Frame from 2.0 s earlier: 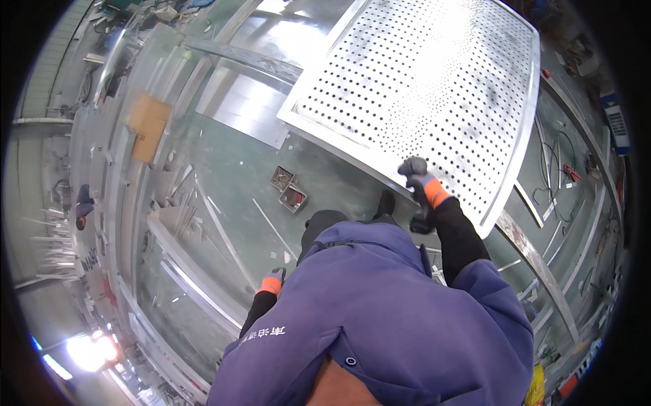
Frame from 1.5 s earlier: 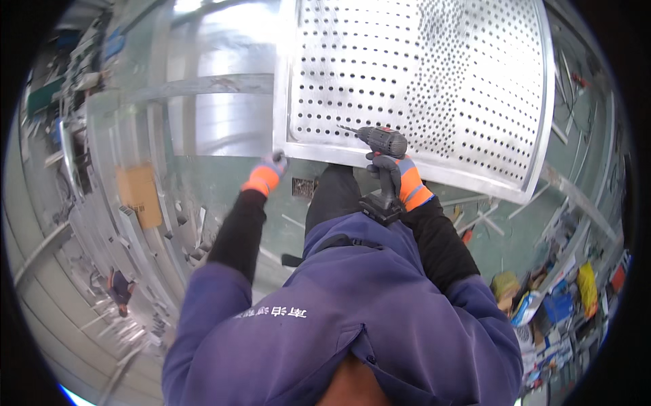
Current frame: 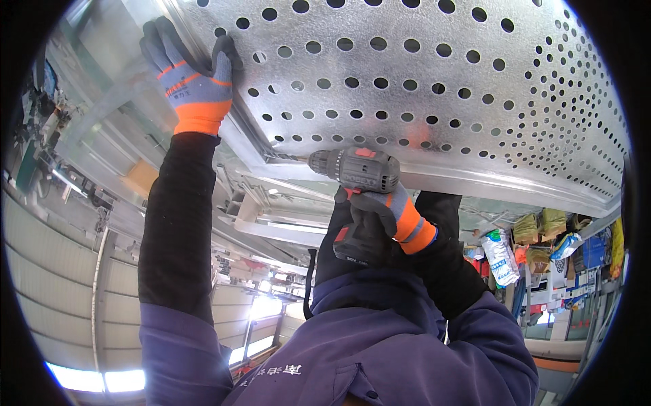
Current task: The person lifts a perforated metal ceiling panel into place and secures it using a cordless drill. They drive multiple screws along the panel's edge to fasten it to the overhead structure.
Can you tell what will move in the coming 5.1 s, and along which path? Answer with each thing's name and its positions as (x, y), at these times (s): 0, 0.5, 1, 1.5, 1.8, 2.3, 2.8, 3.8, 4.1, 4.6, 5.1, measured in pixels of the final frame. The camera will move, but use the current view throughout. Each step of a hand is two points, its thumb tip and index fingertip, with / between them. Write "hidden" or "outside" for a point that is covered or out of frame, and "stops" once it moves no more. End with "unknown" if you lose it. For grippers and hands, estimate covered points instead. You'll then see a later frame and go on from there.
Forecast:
right hand: (356, 201)/(348, 184) (353, 201)/(350, 184) (353, 204)/(352, 189) (352, 200)/(353, 187) (354, 202)/(353, 184) (352, 199)/(354, 176) (351, 203)/(351, 179) (351, 206)/(354, 175) stops

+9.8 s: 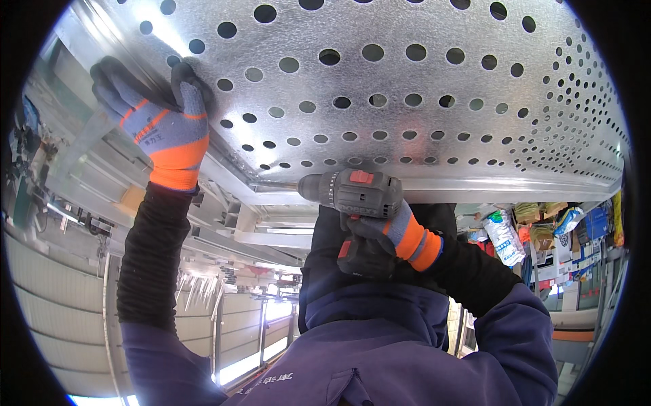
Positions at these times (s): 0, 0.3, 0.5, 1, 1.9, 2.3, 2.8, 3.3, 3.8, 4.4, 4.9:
grey and red cordless drill: (362, 201) (362, 201) (362, 200) (361, 199) (361, 199) (360, 200) (359, 199) (358, 198) (358, 199) (353, 211) (353, 197)
left hand: (193, 77)/(115, 55) (194, 75)/(115, 57) (194, 75)/(116, 57) (186, 74)/(110, 58) (187, 76)/(112, 57) (183, 74)/(111, 56) (187, 72)/(112, 55) (190, 73)/(112, 58) (180, 74)/(111, 58) (183, 73)/(112, 57) (192, 77)/(113, 59)
right hand: (350, 225)/(351, 194) (351, 221)/(349, 195) (351, 222)/(350, 194) (349, 223)/(347, 200) (349, 223)/(346, 199) (348, 223)/(346, 196) (349, 222)/(343, 197) (347, 220)/(347, 191) (347, 221)/(346, 194) (346, 223)/(343, 190) (343, 222)/(340, 204)

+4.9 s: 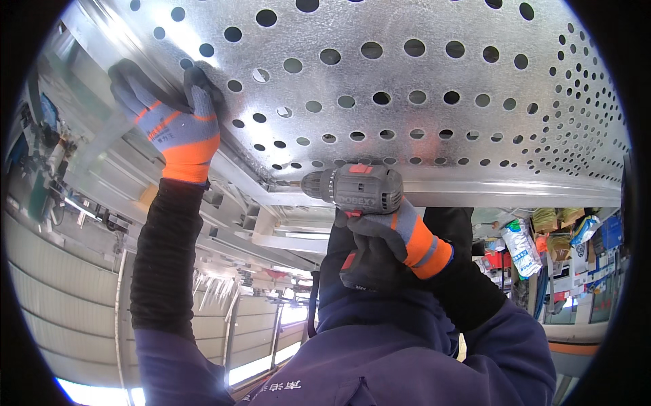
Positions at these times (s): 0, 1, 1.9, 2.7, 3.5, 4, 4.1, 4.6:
grey and red cordless drill: (364, 198) (350, 199) (367, 205) (370, 205) (371, 202) stops
right hand: (353, 223)/(351, 205) (337, 216)/(329, 223) (352, 227)/(350, 221) (359, 231)/(354, 204) (358, 226)/(357, 218) stops

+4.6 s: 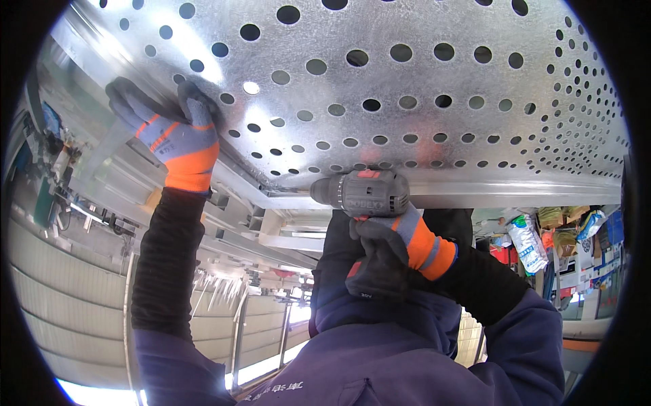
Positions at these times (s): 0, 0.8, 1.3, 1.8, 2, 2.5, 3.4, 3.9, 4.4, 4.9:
left hand: (188, 85)/(124, 75) (201, 88)/(123, 77) stops
right hand: (358, 226)/(358, 221) (354, 227)/(355, 212) (357, 229)/(352, 211) (355, 218)/(352, 191) (358, 218)/(355, 196) (356, 221)/(356, 202) (357, 225)/(356, 197) stops

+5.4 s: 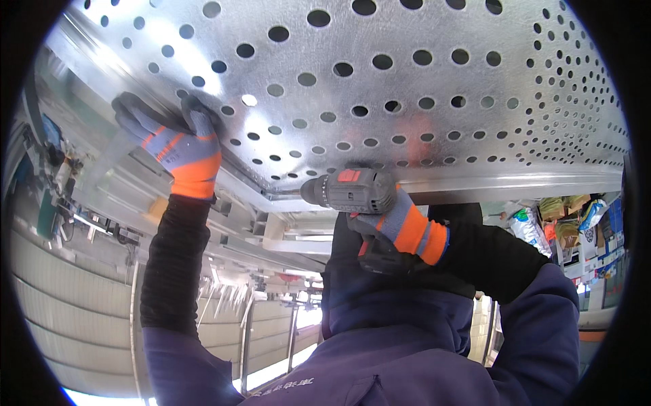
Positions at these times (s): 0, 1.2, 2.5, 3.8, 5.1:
grey and red cordless drill: (358, 199) (373, 198) (364, 198) (323, 207) (373, 198)
left hand: (200, 104)/(130, 96) (212, 90)/(138, 85) (392, 202)/(378, 178) (347, 206)/(337, 183) (391, 195)/(379, 169)
right hand: (348, 226)/(347, 192) (362, 217)/(354, 195) (350, 216)/(348, 212) (321, 223)/(315, 217) (355, 222)/(350, 204)

